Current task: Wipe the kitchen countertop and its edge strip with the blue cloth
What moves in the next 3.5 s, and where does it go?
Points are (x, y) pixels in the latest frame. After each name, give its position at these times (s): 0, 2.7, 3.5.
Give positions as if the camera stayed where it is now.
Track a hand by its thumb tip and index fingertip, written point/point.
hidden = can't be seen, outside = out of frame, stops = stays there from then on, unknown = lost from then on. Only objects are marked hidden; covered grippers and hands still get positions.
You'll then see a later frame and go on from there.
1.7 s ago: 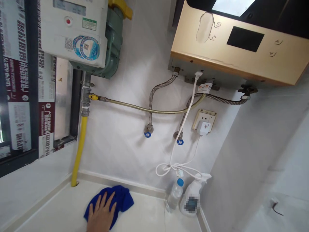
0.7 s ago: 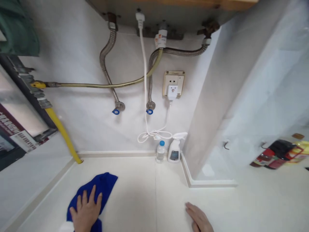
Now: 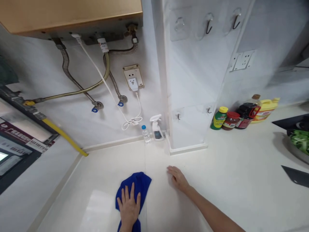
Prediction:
blue cloth: (132, 197) (161, 162) (199, 210)
left hand: (136, 194)/(132, 184) (165, 158)/(163, 151) (202, 206)/(200, 190)
right hand: (174, 177)/(167, 172) (238, 223)/(227, 204) (239, 224)/(227, 203)

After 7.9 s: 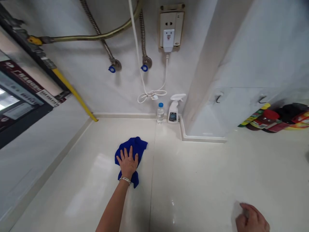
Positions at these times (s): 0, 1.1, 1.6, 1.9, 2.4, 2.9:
blue cloth: (130, 157) (203, 195) (197, 198) (205, 188) (210, 167) (200, 177)
left hand: (136, 154)/(131, 147) (206, 203)/(214, 190) (189, 181)/(186, 177) (195, 173)/(190, 168) (201, 158)/(196, 152) (196, 167)/(186, 153)

